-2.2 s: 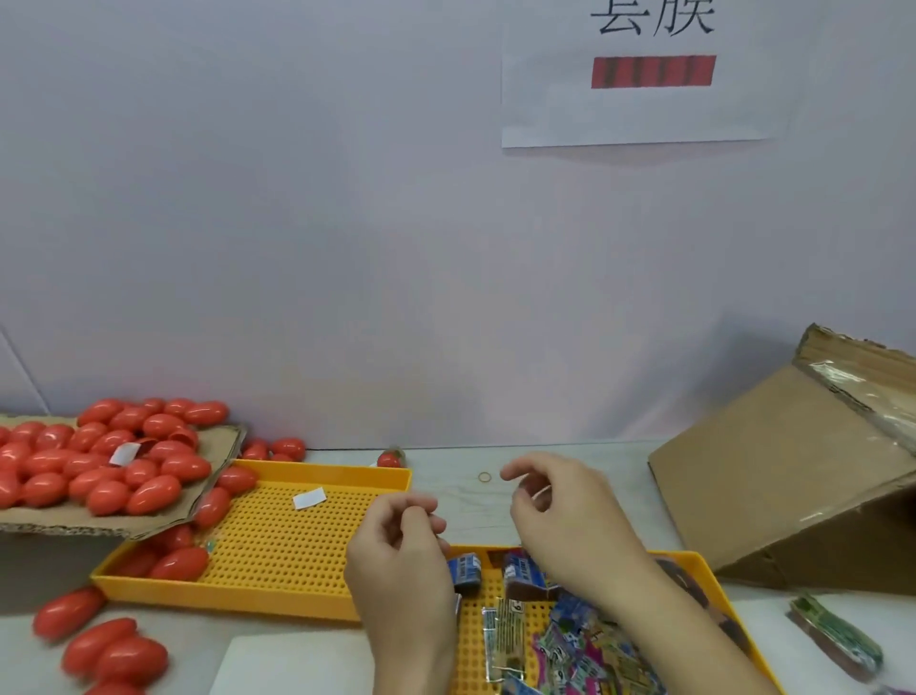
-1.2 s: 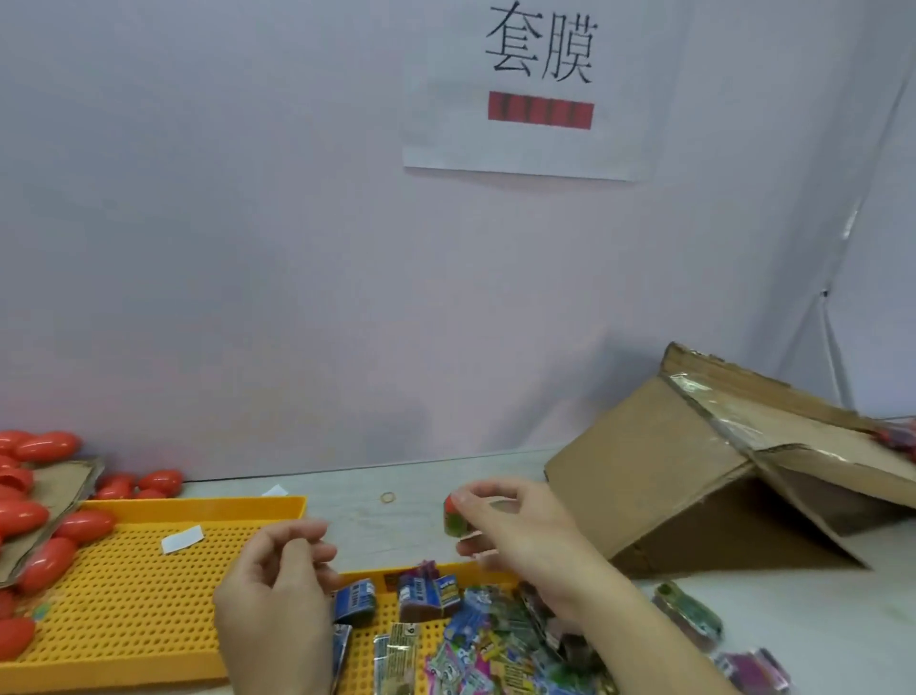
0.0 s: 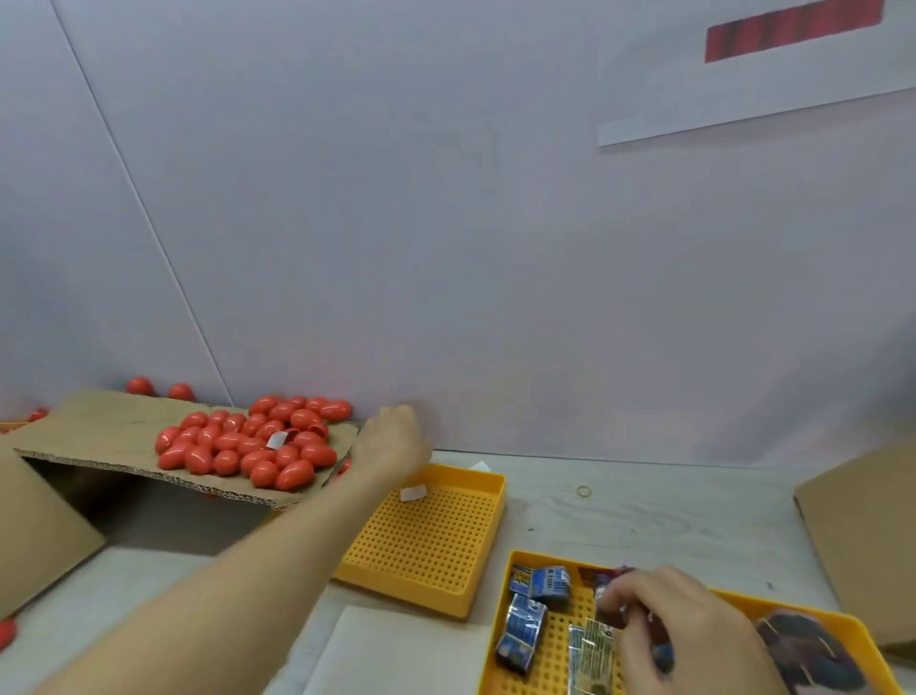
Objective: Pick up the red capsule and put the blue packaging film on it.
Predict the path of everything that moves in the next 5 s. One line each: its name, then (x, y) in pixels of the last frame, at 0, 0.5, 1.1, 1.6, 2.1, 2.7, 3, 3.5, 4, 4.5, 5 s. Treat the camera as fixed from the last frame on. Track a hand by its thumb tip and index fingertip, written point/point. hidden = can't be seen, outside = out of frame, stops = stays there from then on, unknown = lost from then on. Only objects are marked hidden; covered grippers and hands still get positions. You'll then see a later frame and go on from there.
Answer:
red capsule: hidden hidden (597, 545) (601, 545) (606, 541) (558, 524) (490, 500) (516, 509) (520, 509) (548, 533) (565, 573)
blue packaging film: hidden hidden outside outside outside outside outside outside outside (611, 626) (629, 624)
left hand: (414, 436)/(405, 436) (408, 434)/(398, 432) (608, 546)/(597, 508) (646, 561)/(603, 515) (605, 533)/(627, 522) (552, 513)/(571, 501) (510, 488)/(488, 485) (540, 500)/(514, 487) (541, 502)/(518, 489) (566, 546)/(579, 521) (637, 582)/(625, 594)
right hand: (616, 647)/(592, 640) (655, 596)/(636, 608) (633, 596)/(619, 560) (589, 591)/(570, 554) (595, 576)/(607, 538) (600, 576)/(599, 533) (594, 638)/(592, 653) outside outside/(581, 691) (594, 646)/(606, 662) (611, 628)/(596, 610)

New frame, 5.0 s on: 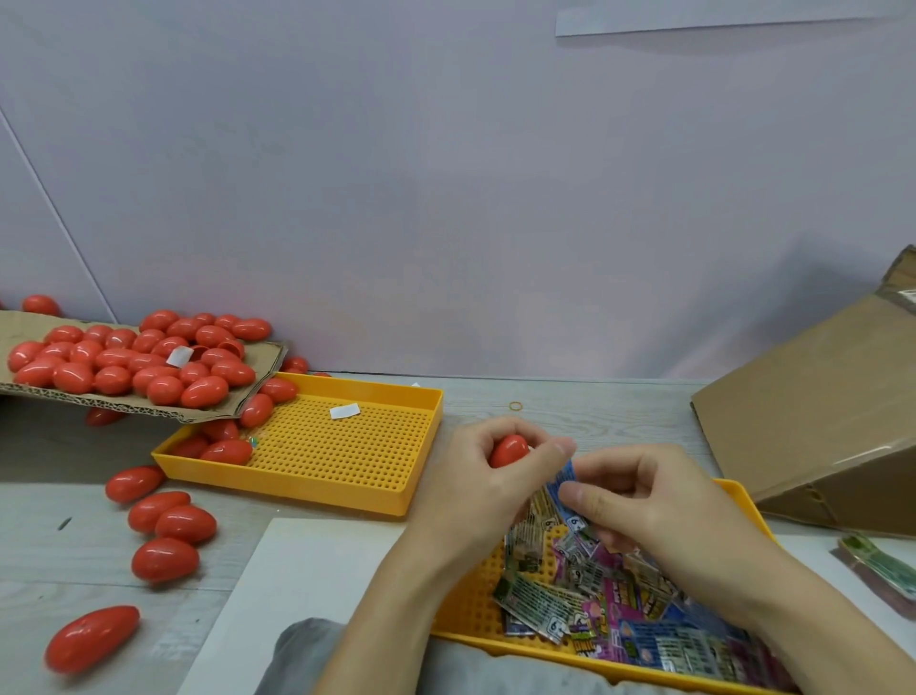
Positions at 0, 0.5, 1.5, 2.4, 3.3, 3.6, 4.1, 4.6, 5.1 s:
blue packaging film: (565, 494) (595, 449) (576, 460) (571, 463) (559, 433) (572, 464) (575, 458) (574, 456) (570, 453)
left hand: (579, 450)/(564, 467) (571, 431)/(532, 517) (583, 459)/(570, 459) (565, 436)/(572, 452) (561, 433)/(560, 451) (564, 446)/(572, 467) (571, 451)/(580, 468) (576, 452)/(585, 463) (561, 444)/(561, 489)
right hand: (555, 490)/(538, 482) (600, 452)/(575, 416) (594, 437)/(573, 450) (577, 419)/(578, 494) (582, 413)/(586, 465) (593, 420)/(577, 475) (600, 417)/(578, 454) (588, 431)/(563, 452) (584, 427)/(568, 472)

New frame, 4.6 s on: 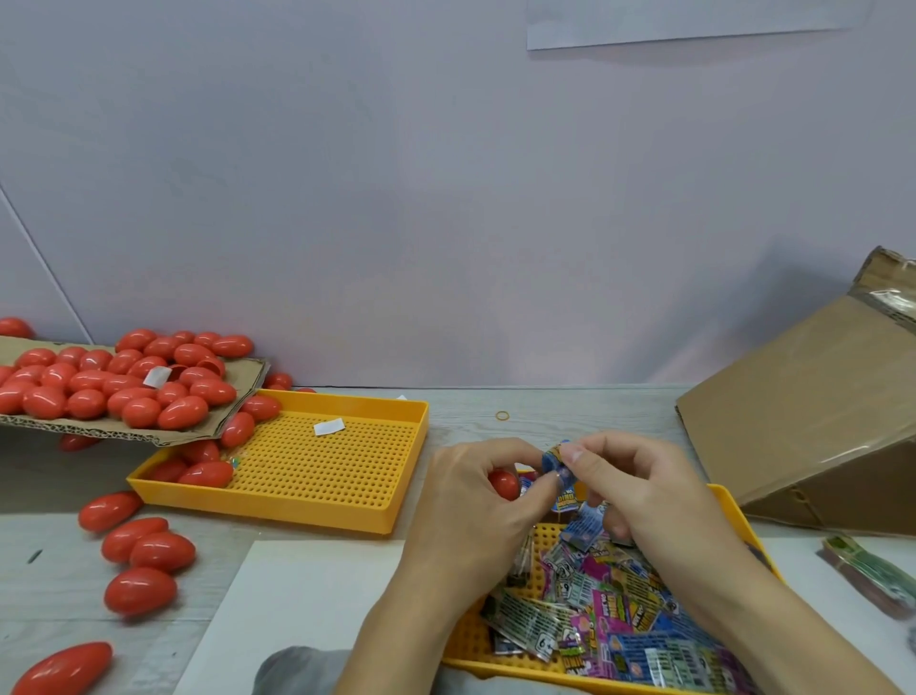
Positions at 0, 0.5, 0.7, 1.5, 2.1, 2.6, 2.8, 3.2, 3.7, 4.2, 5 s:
red capsule: (502, 483) (495, 471) (503, 476) (544, 456) (525, 447) (547, 458) (542, 453) (544, 460) (548, 467) (549, 470) (545, 447)
blue packaging film: (558, 467) (554, 464) (557, 464) (579, 427) (544, 433) (570, 449) (568, 446) (566, 456) (573, 456) (571, 460) (560, 433)
left hand: (560, 463)/(570, 473) (545, 455)/(545, 502) (555, 456)/(560, 484) (565, 466)/(541, 423) (560, 452)/(531, 426) (576, 467)/(553, 440) (567, 465)/(543, 424) (568, 479)/(549, 428) (568, 491)/(555, 439) (567, 490)/(564, 440) (569, 465)/(557, 433)
right hand: (569, 442)/(546, 464) (565, 438)/(552, 485) (564, 431)/(547, 458) (594, 419)/(582, 438) (557, 449)/(557, 452) (574, 437)/(565, 441) (576, 435)/(567, 433) (585, 433)/(559, 441) (583, 435)/(560, 430) (581, 436)/(560, 436) (529, 473)/(556, 422)

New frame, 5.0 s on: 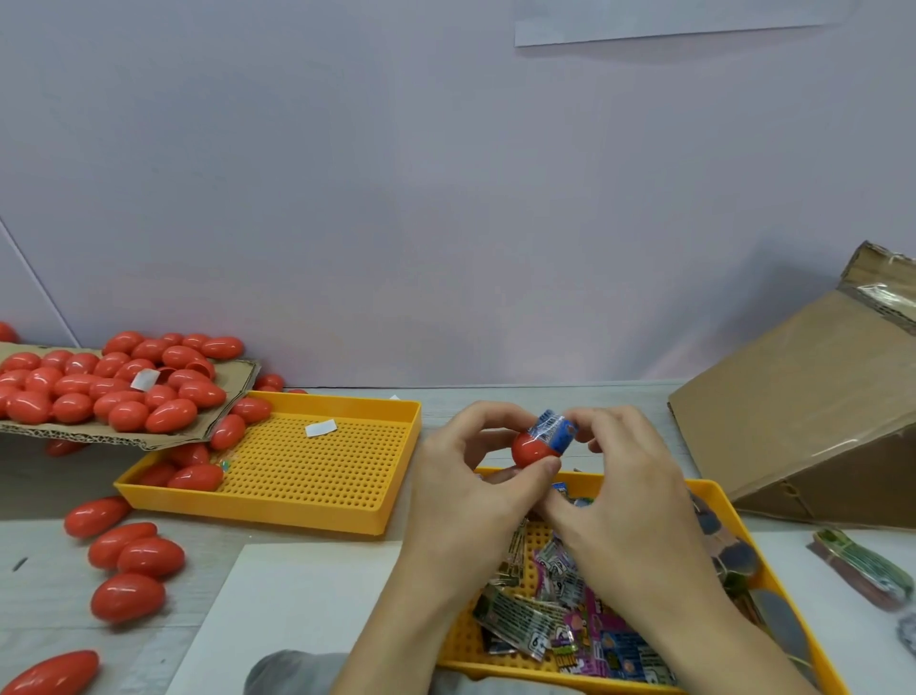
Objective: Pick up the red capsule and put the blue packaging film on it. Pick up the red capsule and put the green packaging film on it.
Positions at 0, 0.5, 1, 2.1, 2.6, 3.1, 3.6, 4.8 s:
red capsule: (537, 446) (534, 445) (532, 454) (537, 454) (537, 429) (549, 450) (914, 207) hidden
blue packaging film: (551, 431) (537, 439) (535, 448) (539, 447) (538, 431) (552, 452) outside hidden
left hand: (561, 463)/(548, 431) (552, 445)/(550, 427) (542, 432)/(565, 469) (521, 431)/(571, 462) (528, 420)/(525, 427) (554, 440)/(543, 438) (472, 440)/(511, 431) (316, 394)/(308, 376)
right hand: (520, 472)/(547, 420) (523, 479)/(530, 425) (516, 482)/(517, 417) (525, 473)/(515, 417) (536, 450)/(531, 406) (519, 467)/(530, 426) (900, 207)/(840, 233) (588, 505)/(569, 486)

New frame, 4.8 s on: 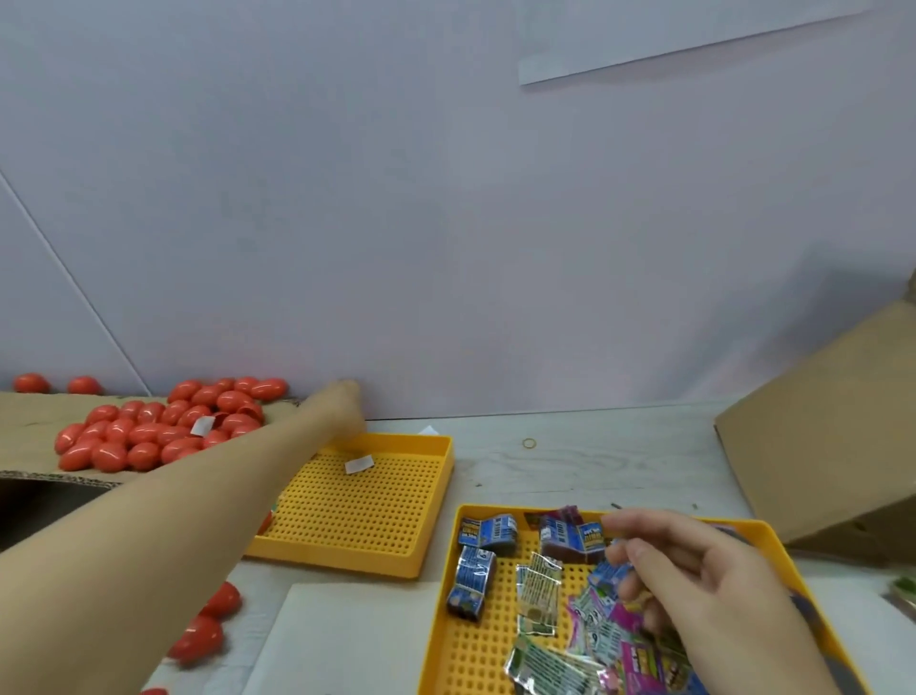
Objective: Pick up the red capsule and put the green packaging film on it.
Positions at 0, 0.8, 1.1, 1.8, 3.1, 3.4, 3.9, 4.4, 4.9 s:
red capsule: hidden (556, 507) (596, 521) (598, 515) (492, 495) (484, 491) (550, 532) (558, 545) (569, 556)
green packaging film: (551, 669) (551, 669) hidden hidden (549, 671) (559, 648) (640, 529) (628, 529) (639, 536)
left hand: (355, 428)/(347, 411) (585, 532)/(565, 466) (622, 541)/(617, 483) (635, 534)/(602, 479) (513, 470)/(500, 473) (503, 469)/(490, 472) (622, 522)/(614, 513) (624, 540)/(624, 529) (641, 550)/(641, 570)
right hand: (623, 552)/(599, 535) (590, 560)/(583, 508) (602, 542)/(597, 503) (631, 525)/(609, 503) (533, 691)/(520, 650) (557, 665)/(566, 665) (629, 530)/(608, 567) (633, 531)/(611, 541) (637, 553)/(616, 561)

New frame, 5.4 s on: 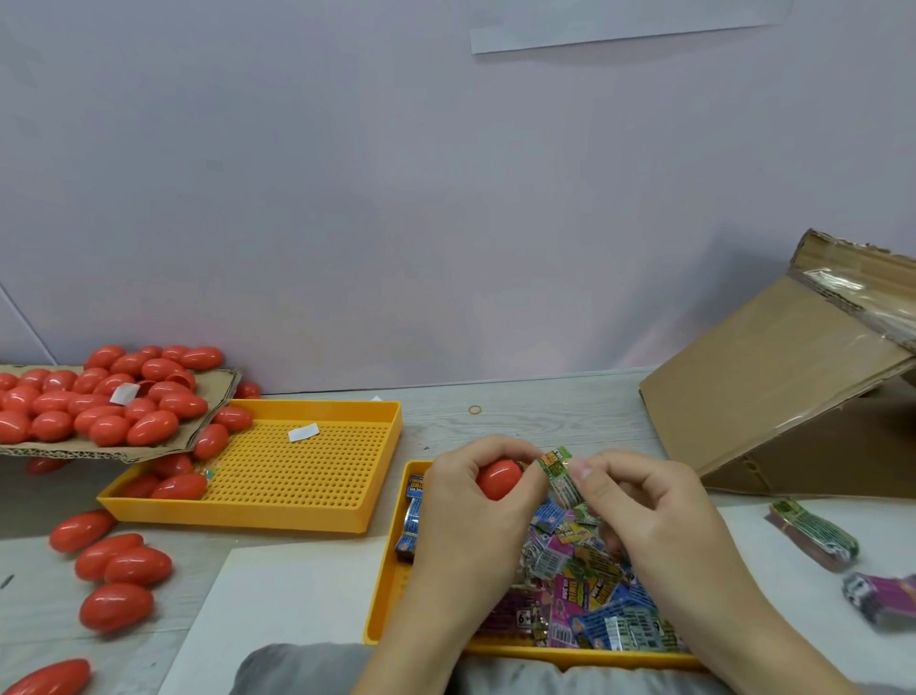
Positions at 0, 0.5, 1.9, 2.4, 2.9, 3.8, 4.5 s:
red capsule: (499, 479) (504, 480) (547, 474) (553, 476) (546, 475) (540, 477) (539, 481)
left hand: (553, 464)/(558, 469) (545, 471)/(559, 471) (580, 499)/(549, 449) (586, 489)/(557, 446) (578, 479)/(557, 446) (576, 474)/(561, 447) (565, 470)/(569, 460)
right hand: (569, 457)/(567, 510) (558, 454)/(593, 523) (575, 452)/(573, 468) (578, 453)/(577, 451) (568, 467)/(567, 469) (540, 514)/(546, 458) (541, 518)/(533, 459)

